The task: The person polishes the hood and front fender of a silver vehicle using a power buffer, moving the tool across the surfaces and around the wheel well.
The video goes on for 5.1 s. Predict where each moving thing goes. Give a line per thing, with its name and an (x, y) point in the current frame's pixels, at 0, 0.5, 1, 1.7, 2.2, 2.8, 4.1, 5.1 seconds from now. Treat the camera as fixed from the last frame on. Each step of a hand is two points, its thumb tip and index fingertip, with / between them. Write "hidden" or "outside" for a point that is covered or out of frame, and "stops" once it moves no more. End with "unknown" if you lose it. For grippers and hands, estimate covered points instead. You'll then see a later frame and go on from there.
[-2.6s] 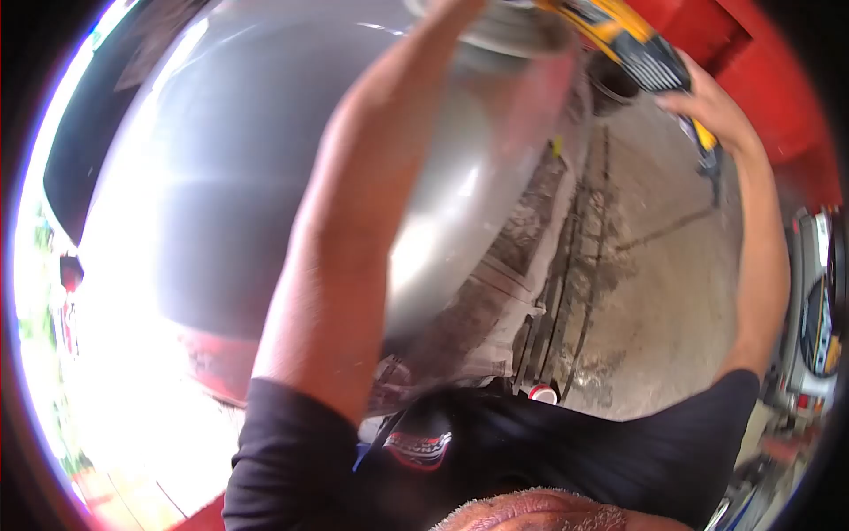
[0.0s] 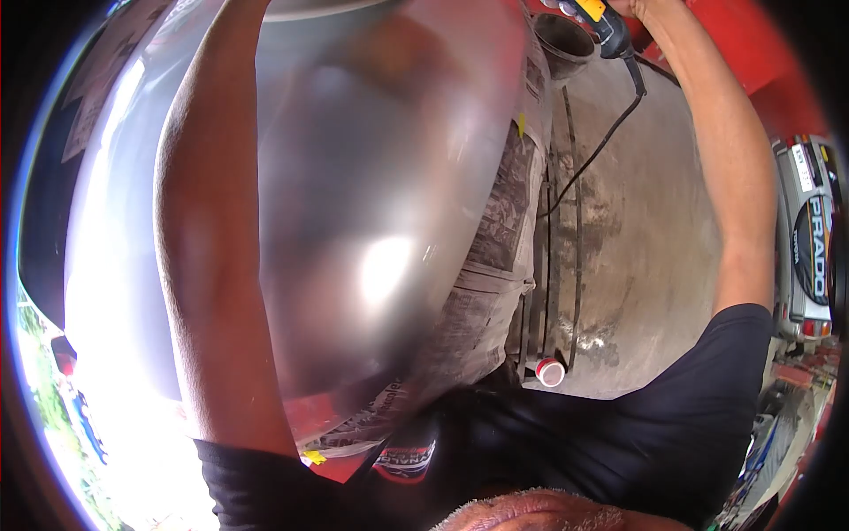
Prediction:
yellow and black power buffer: hidden (593, 57) (628, 170) (580, 16) (635, 248) (628, 81) (593, 337) (615, 98)

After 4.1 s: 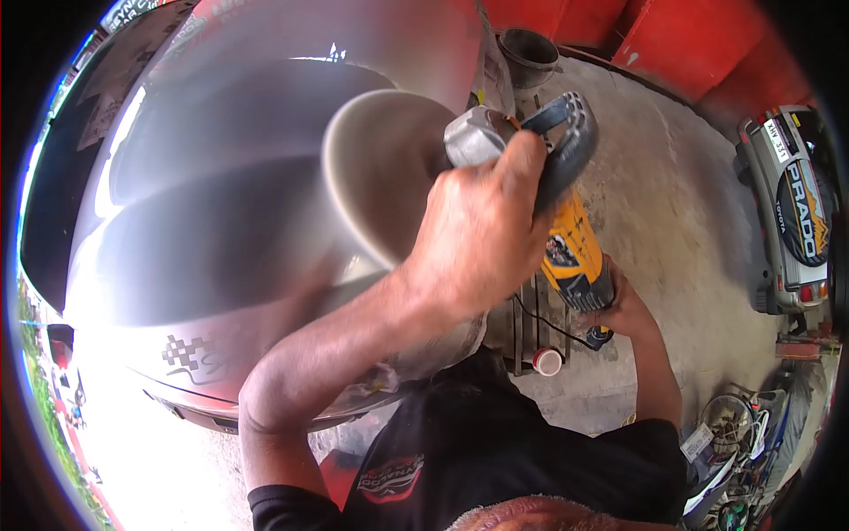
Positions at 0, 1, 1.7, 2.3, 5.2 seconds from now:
yellow and black power buffer: (550, 219) (515, 34) (166, 112) (301, 58) hidden
left hand: (553, 197)/(532, 168) (449, 10)/(425, 11) (90, 166)/(89, 157) (166, 90)/(166, 88) unknown
right hand: (577, 321)/(586, 254) (639, 120)/(610, 57) (293, 63)/(264, 16) (467, 71)/(423, 10) unknown

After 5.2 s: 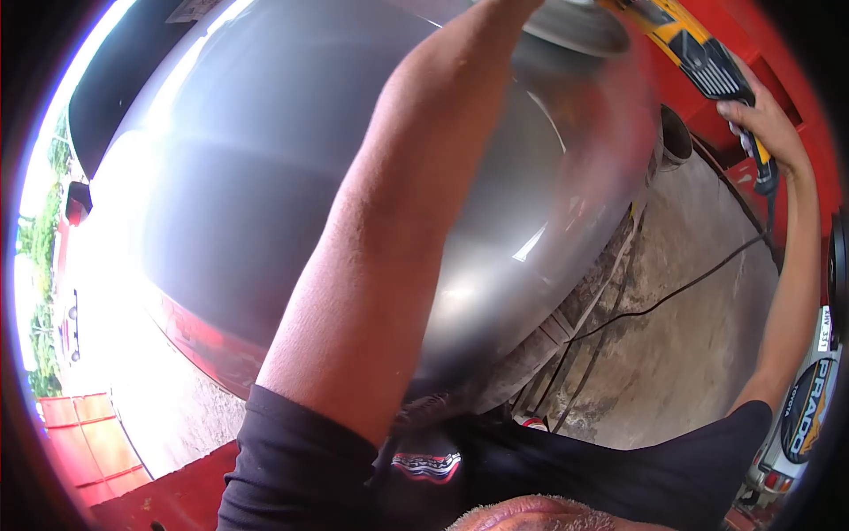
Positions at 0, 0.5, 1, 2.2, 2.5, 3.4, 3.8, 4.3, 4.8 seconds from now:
yellow and black power buffer: hidden hidden (485, 42) (309, 81) (272, 79) (717, 355) (540, 289) (599, 330) (634, 356)

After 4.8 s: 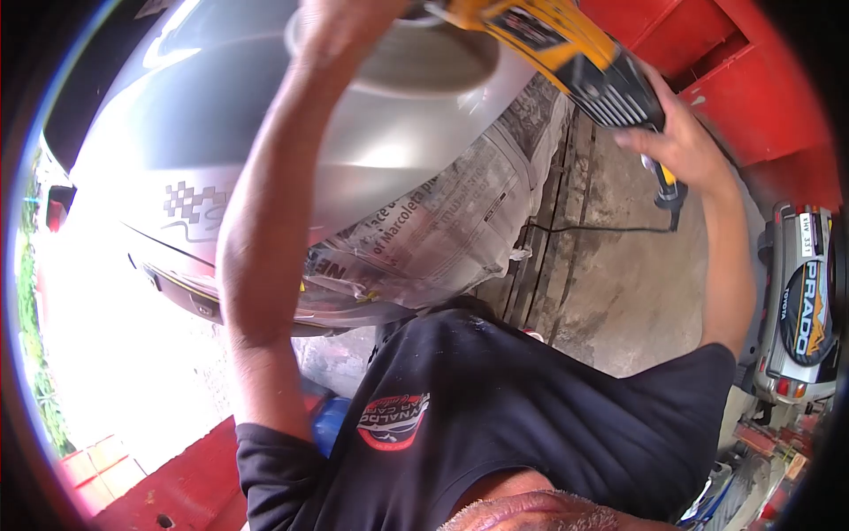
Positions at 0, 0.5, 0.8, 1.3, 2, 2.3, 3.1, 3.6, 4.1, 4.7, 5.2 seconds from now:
yellow and black power buffer: (528, 29) (584, 199) (615, 166) (623, 101) (479, 306) (552, 240) (566, 159) (570, 113) (200, 167) (476, 56) outside
left hand: outside (591, 209)/(591, 180) (627, 153)/(629, 125) (656, 46)/(654, 26) (438, 344)/(416, 333) (557, 218)/(557, 188) unknown
right hand: (618, 137)/(619, 55) (607, 310)/(628, 239) (621, 282)/(641, 214) (622, 202)/(642, 162) (491, 392)/(540, 327) (537, 348)/(587, 282) unknown

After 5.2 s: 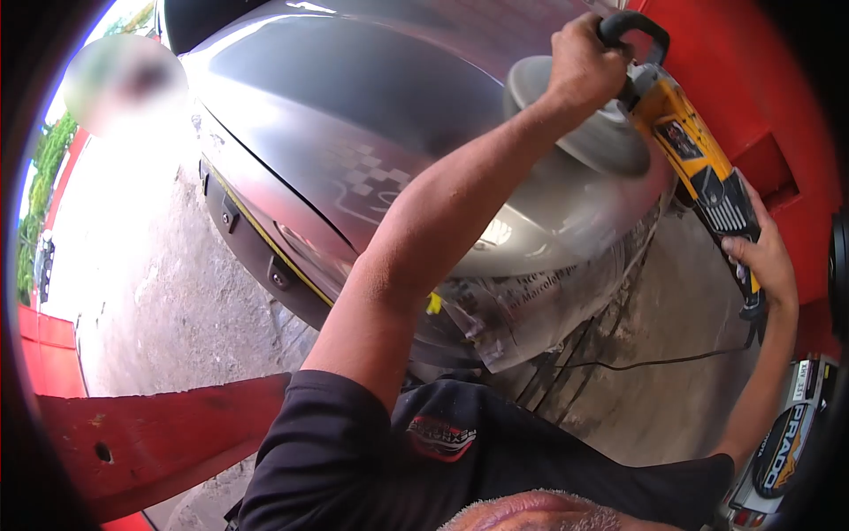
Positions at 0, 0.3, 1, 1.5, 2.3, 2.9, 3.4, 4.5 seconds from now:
yellow and black power buffer: (670, 130) outside (322, 22) (594, 210) (423, 292) (234, 255) (409, 395) (430, 391)
left hand: (626, 50)/(616, 43) outside outside (531, 95)/(516, 92) (318, 215)/(307, 194) (166, 192)/(165, 176) (336, 323)/(330, 299) (373, 402)/(375, 400)
right hand: (725, 246)/(730, 178) (585, 59)/(586, 8) (382, 37)/outside (642, 341)/(682, 258) (503, 466)/(586, 384) (287, 391)/(307, 319) (401, 471)/(475, 445) (387, 453)/(453, 439)

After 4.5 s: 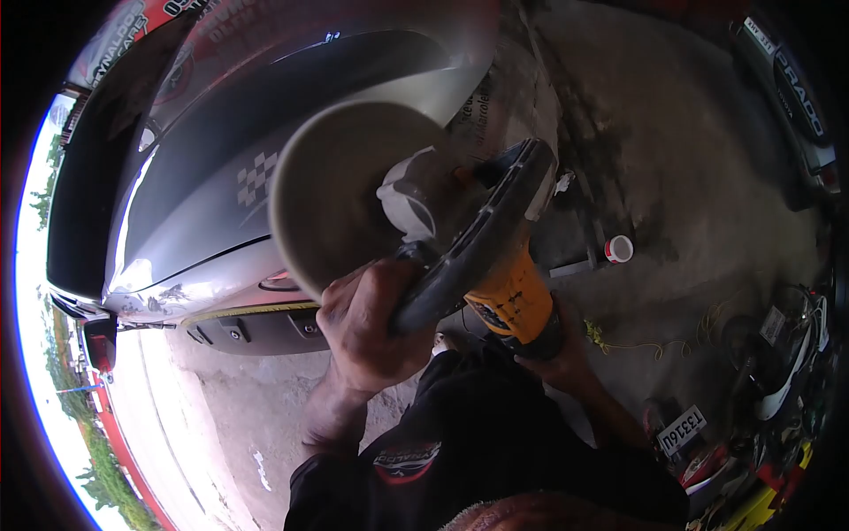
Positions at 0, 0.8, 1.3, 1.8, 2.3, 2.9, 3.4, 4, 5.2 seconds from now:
yellow and black power buffer: (478, 252) (226, 299) (205, 308) (522, 142) (315, 68) (123, 462) (138, 402) (554, 148) (68, 247)
left hand: (425, 287)/(416, 272) (162, 328)/(149, 325) (144, 338)/(136, 337) (428, 72)/(403, 68) (188, 96)/(187, 107) (99, 460)/(92, 450) (89, 426)/(82, 417) (160, 172)/(141, 156) (58, 268)/(57, 257)
right hand: (517, 359)/(551, 289) (367, 369)/(331, 272) (339, 365)/(288, 270) (631, 268)/(646, 174) (639, 176)/outside (224, 524)/(95, 457) (144, 402)/(70, 323) (764, 316)/(778, 147) (64, 259)/(56, 183)

